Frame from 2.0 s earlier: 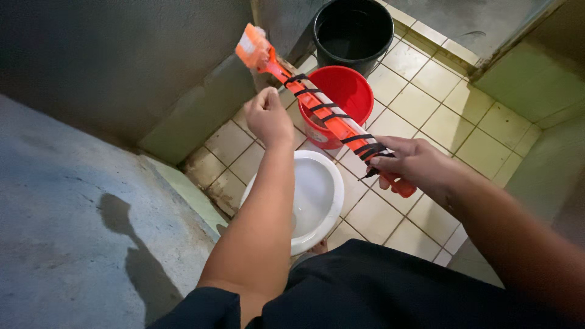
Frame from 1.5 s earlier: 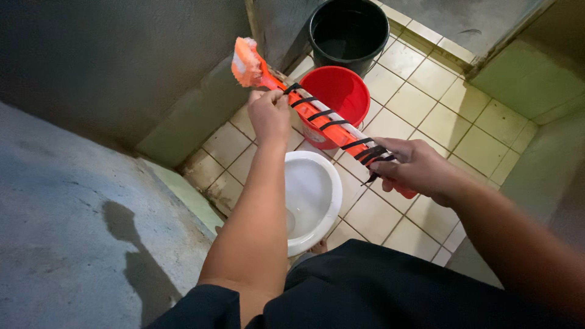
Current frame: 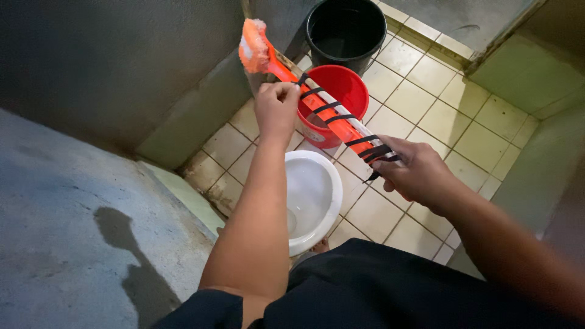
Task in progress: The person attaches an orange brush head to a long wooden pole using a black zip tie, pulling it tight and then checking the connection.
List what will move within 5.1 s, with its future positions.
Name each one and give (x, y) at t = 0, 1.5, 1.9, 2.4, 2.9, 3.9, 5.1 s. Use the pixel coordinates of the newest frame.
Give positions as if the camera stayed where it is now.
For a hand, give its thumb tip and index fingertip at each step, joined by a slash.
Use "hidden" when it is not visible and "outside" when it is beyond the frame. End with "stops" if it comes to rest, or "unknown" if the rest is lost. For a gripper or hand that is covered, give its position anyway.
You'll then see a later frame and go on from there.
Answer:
orange brush tied to a wooden pole with a black strap: (335, 119) (327, 118) (325, 119) (323, 130) (319, 129) (316, 133) (335, 121)
left hand: (295, 87)/(294, 89) (269, 89)/(269, 93) (263, 82)/(268, 80) (283, 82)/(290, 87) (231, 95)/(235, 96) (258, 109)/(267, 113) (299, 81)/(302, 90)
right hand: (373, 164)/(373, 142) (372, 163)/(370, 136) (363, 162)/(364, 138) (371, 166)/(361, 135) (369, 167)/(361, 135) (361, 163)/(351, 136) (342, 145)/(357, 144)

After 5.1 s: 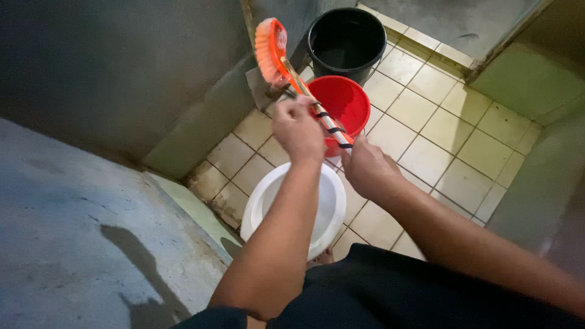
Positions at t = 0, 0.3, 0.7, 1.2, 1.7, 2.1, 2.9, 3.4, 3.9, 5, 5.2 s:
orange brush tied to a wooden pole with a black strap: (336, 133) (330, 155) (325, 162) (352, 131) (358, 138) (359, 138) (369, 137) (373, 141) (374, 140) (383, 137) (382, 138)
left hand: (301, 96)/(303, 104) (318, 92)/(317, 98) (307, 93)/(304, 105) (294, 106)/(300, 108) (321, 107)/(340, 100) (324, 97)/(338, 103) (352, 90)/(356, 99) (351, 93)/(355, 97) (348, 95)/(353, 90) (373, 111)/(370, 94) (371, 112)/(369, 97)
right hand: (343, 155)/(358, 155) (348, 176)/(354, 171) (354, 183)/(360, 174) (359, 155)/(371, 169) (366, 156)/(355, 171) (351, 149)/(365, 141) (363, 138)/(363, 134) (365, 116)/(374, 88) (360, 102)/(359, 94) (375, 92)/(371, 82) (371, 100)/(366, 93)

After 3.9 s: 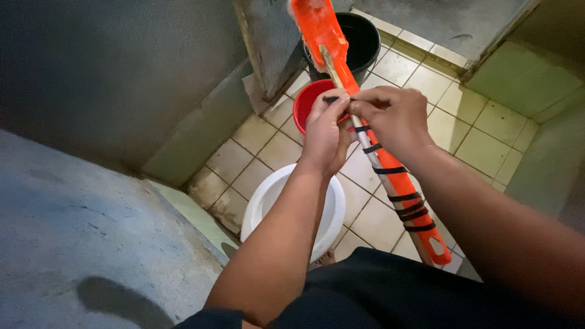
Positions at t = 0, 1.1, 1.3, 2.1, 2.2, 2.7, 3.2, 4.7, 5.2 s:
orange brush tied to a wooden pole with a black strap: (369, 143) (377, 140) (377, 141) (380, 143) (379, 142) (379, 145) (383, 150) (378, 152) (374, 146)
left hand: (342, 98)/(347, 94) (368, 115)/(365, 97) (365, 116)/(364, 100) (370, 118)/(368, 110) (370, 115)/(369, 103) (368, 123)/(367, 114) (376, 129)/(373, 117) (374, 121)/(363, 113) (364, 125)/(356, 102)
right hand: (355, 106)/(354, 97) (369, 95)/(365, 86) (365, 103)/(361, 96) (369, 114)/(374, 108) (371, 113)/(373, 104) (371, 116)/(367, 110) (378, 114)/(367, 111) (367, 130)/(377, 127) (378, 119)/(387, 119)

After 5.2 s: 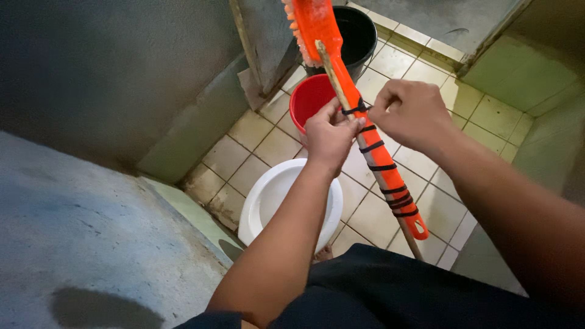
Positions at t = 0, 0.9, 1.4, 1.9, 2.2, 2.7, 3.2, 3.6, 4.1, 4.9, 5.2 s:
orange brush tied to a wooden pole with a black strap: (370, 141) (360, 148) (363, 153) (372, 141) (369, 140) (371, 143) (369, 146) (372, 149) (370, 160) stops
left hand: (360, 119)/(352, 96) (342, 118)/(349, 106) (342, 122)/(345, 113) (360, 116)/(359, 108) (358, 116)/(358, 110) (361, 126)/(361, 115) (357, 127)/(357, 124) (362, 133)/(360, 125) (360, 144)/(359, 139) (360, 148)/(358, 146) (364, 148)/(360, 144)
right hand: (374, 113)/(383, 113) (348, 135)/(363, 142) (356, 148)/(367, 152) (351, 102)/(351, 97) (352, 106)/(348, 101) (359, 113)/(354, 108) (363, 121)/(359, 116) (357, 113)/(355, 109) (362, 136)/(357, 135) (367, 139)/(358, 133) (359, 128)/(356, 127)

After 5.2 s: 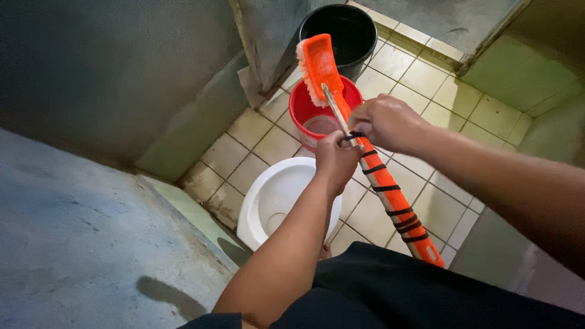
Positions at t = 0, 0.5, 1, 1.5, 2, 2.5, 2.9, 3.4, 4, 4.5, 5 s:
orange brush tied to a wooden pole with a black strap: (371, 161) (371, 165) (373, 164) (369, 154) (365, 144) (370, 141) (377, 146) (374, 140) (379, 142) (382, 149) (379, 145)
left hand: (364, 147)/(360, 143) (360, 144)/(356, 149) (360, 146)/(358, 147) (361, 140)/(358, 127) (353, 128)/(349, 111) (353, 127)/(356, 106) (361, 129)/(367, 119) (342, 112)/(352, 113) (330, 108)/(330, 111) (317, 107)/(323, 112) (316, 102)/(318, 100)
right hand: (359, 127)/(356, 127) (366, 145)/(361, 145) (365, 146)/(361, 140) (368, 121)/(367, 111) (372, 100)/(371, 104) (368, 116)/(359, 118) (361, 124)/(359, 135) (362, 140)/(366, 115) (365, 134)/(364, 116) (364, 142)/(370, 119) (362, 139)/(369, 104)

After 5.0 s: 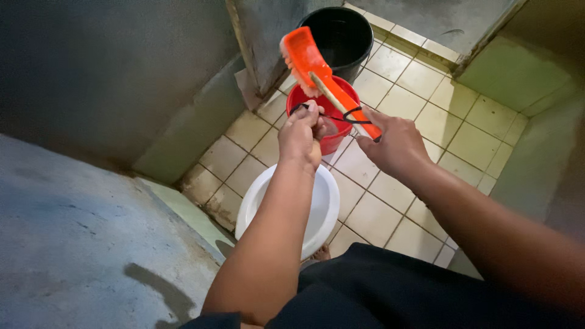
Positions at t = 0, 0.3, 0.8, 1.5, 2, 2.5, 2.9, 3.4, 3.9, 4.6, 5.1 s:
orange brush tied to a wooden pole with a black strap: (377, 146) (373, 150) (368, 152) (361, 158) (366, 165) (370, 157) (373, 150) (369, 155) (368, 156) (360, 164) (352, 164)
left hand: (314, 105)/(316, 103) (315, 106)/(317, 106) (353, 113)/(352, 111) (340, 135)/(340, 128) (347, 150)/(344, 144) (354, 139)/(348, 139) (354, 132)/(348, 133) (352, 133)/(348, 133) (352, 135)/(350, 137) (304, 114)/(303, 114) (295, 122)/(292, 117)
right hand: (359, 141)/(366, 106) (356, 146)/(361, 113) (348, 156)/(359, 121) (356, 133)/(358, 136) (355, 146)/(359, 148) (365, 134)/(371, 137) (359, 137)/(361, 130) (363, 129)/(363, 130) (363, 125)/(357, 131) (337, 149)/(341, 148) (329, 160)/(332, 150)

